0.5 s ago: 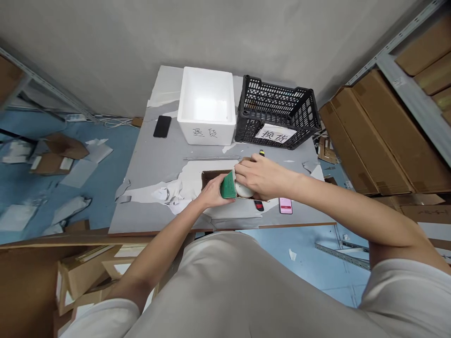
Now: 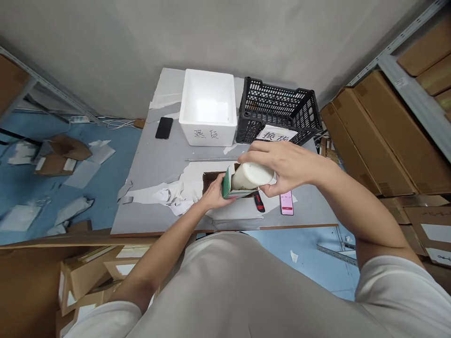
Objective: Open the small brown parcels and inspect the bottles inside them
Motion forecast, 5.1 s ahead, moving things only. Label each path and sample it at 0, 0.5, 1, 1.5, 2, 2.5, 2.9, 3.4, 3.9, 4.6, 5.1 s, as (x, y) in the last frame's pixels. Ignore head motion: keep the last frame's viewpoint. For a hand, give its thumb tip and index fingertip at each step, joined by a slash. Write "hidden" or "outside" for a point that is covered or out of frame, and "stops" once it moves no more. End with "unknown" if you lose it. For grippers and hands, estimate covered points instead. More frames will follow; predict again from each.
green and white product carton: (233, 185) (233, 181) (228, 219) (224, 196) (227, 195) hidden hidden hidden hidden hidden hidden
cream bottle with steel lid: (252, 176) (259, 170) (246, 219) (250, 194) (244, 183) (230, 175) (242, 188) (241, 178) (240, 178) (234, 180) (237, 184)
left hand: (234, 199)/(231, 175) (232, 193)/(230, 173) (235, 229)/(232, 209) (229, 205)/(223, 188) (230, 212)/(212, 192) (233, 198)/(228, 178) (232, 203)/(241, 192) (237, 210)/(226, 196) (221, 202)/(235, 199) (217, 197)/(238, 204) (217, 200)/(241, 209)
right hand: (261, 184)/(242, 164) (270, 182)/(254, 156) (258, 225)/(239, 206) (266, 202)/(253, 185) (263, 205)/(262, 188) (240, 218)/(248, 193) (265, 166)/(254, 153) (257, 148)/(253, 147) (265, 151)/(253, 148) (252, 157)/(250, 151) (250, 160)/(252, 153)

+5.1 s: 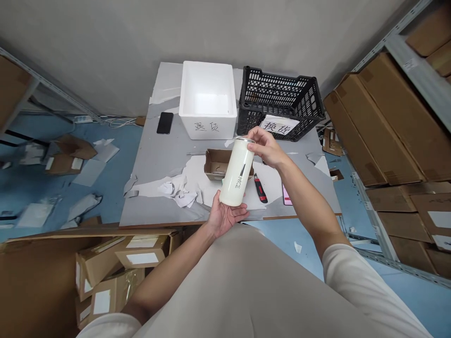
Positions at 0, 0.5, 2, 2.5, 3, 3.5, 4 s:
cream bottle with steel lid: (237, 172) (252, 164) (244, 178) (235, 185) (230, 189) hidden hidden
left hand: (218, 189)/(242, 197) (231, 200)/(225, 182) (235, 199)/(226, 178) (233, 198)/(228, 181) (232, 199)/(228, 183) (231, 198)/(231, 185) (229, 199)/(224, 176)
right hand: (248, 145)/(251, 139) (269, 165)/(278, 153) (256, 171)/(264, 166) (240, 196)/(238, 187) (231, 198)/(230, 192) (239, 194)/(245, 179) (229, 201)/(222, 189)

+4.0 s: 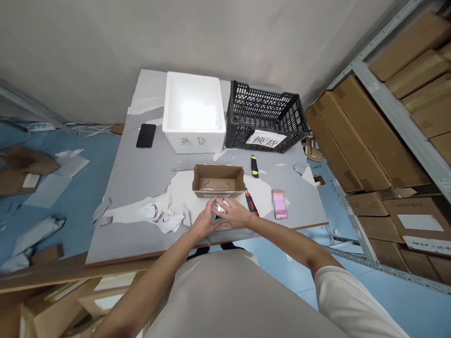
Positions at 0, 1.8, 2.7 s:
green and white product carton: (219, 211) (246, 119) (246, 119)
left hand: (221, 222)/(215, 197) (184, 207)/(167, 194) unknown
right hand: (221, 225)/(213, 212) (261, 114)/(264, 106) (247, 189)/(243, 184)

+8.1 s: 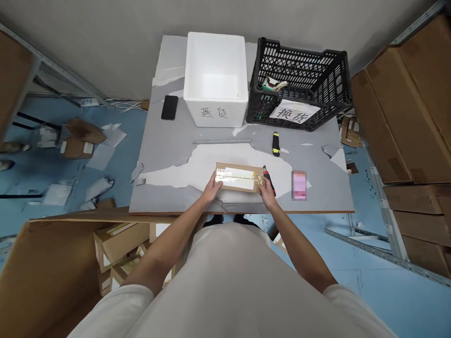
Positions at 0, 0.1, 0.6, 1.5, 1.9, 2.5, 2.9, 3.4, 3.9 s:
left hand: (222, 182)/(220, 171) (223, 181)/(219, 170) (223, 179)/(218, 169) (216, 180)/(218, 170) (219, 167)/(220, 166) (213, 172)/(213, 170) (220, 191)/(219, 181) (217, 172)/(216, 181) (215, 173)/(217, 177)
right hand: (258, 184)/(260, 176) (258, 185)/(260, 176) (259, 179)/(259, 171) (262, 177)/(256, 172) (259, 166)/(255, 168) (261, 170)/(257, 170) (253, 192)/(256, 178) (260, 170)/(258, 174) (259, 171)/(256, 174)

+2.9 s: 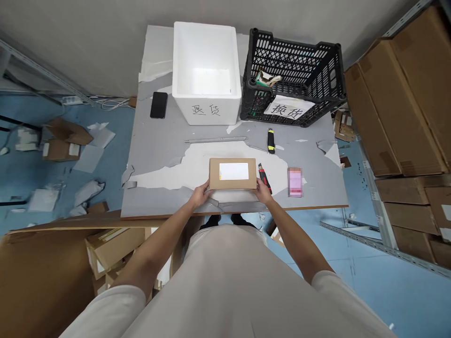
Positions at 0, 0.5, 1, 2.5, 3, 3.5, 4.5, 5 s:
red and black utility knife: (264, 177) (264, 177) (264, 177) (264, 177) (264, 177) (264, 177) (268, 160) (205, 178)
left hand: (215, 192)/(214, 181) (211, 173)/(210, 182) (209, 173)/(211, 178) (207, 180)/(211, 180) (215, 195)/(213, 185) (214, 177)/(211, 176) (219, 187)/(211, 175) (220, 192)/(223, 182)
right hand: (249, 191)/(251, 177) (255, 169)/(253, 173) (255, 170)/(251, 172) unknown

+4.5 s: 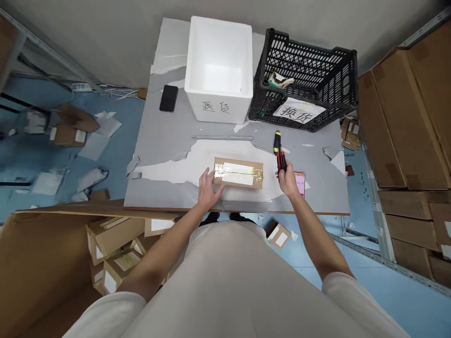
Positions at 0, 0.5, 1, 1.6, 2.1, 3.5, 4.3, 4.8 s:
red and black utility knife: (281, 161) (227, 173) (235, 171) (279, 178) hidden (282, 184) (291, 195) (276, 181)
left hand: (223, 185)/(216, 172) (223, 190)/(228, 180) (223, 185)/(228, 179) (224, 184)/(227, 180) (225, 186)/(227, 180) (241, 188)/(240, 162) (241, 185)/(239, 160) (219, 161)/(218, 159)
right hand: (277, 172)/(278, 160) (241, 177)/(225, 172) (247, 175)/(231, 171) (291, 183)/(269, 176) unknown

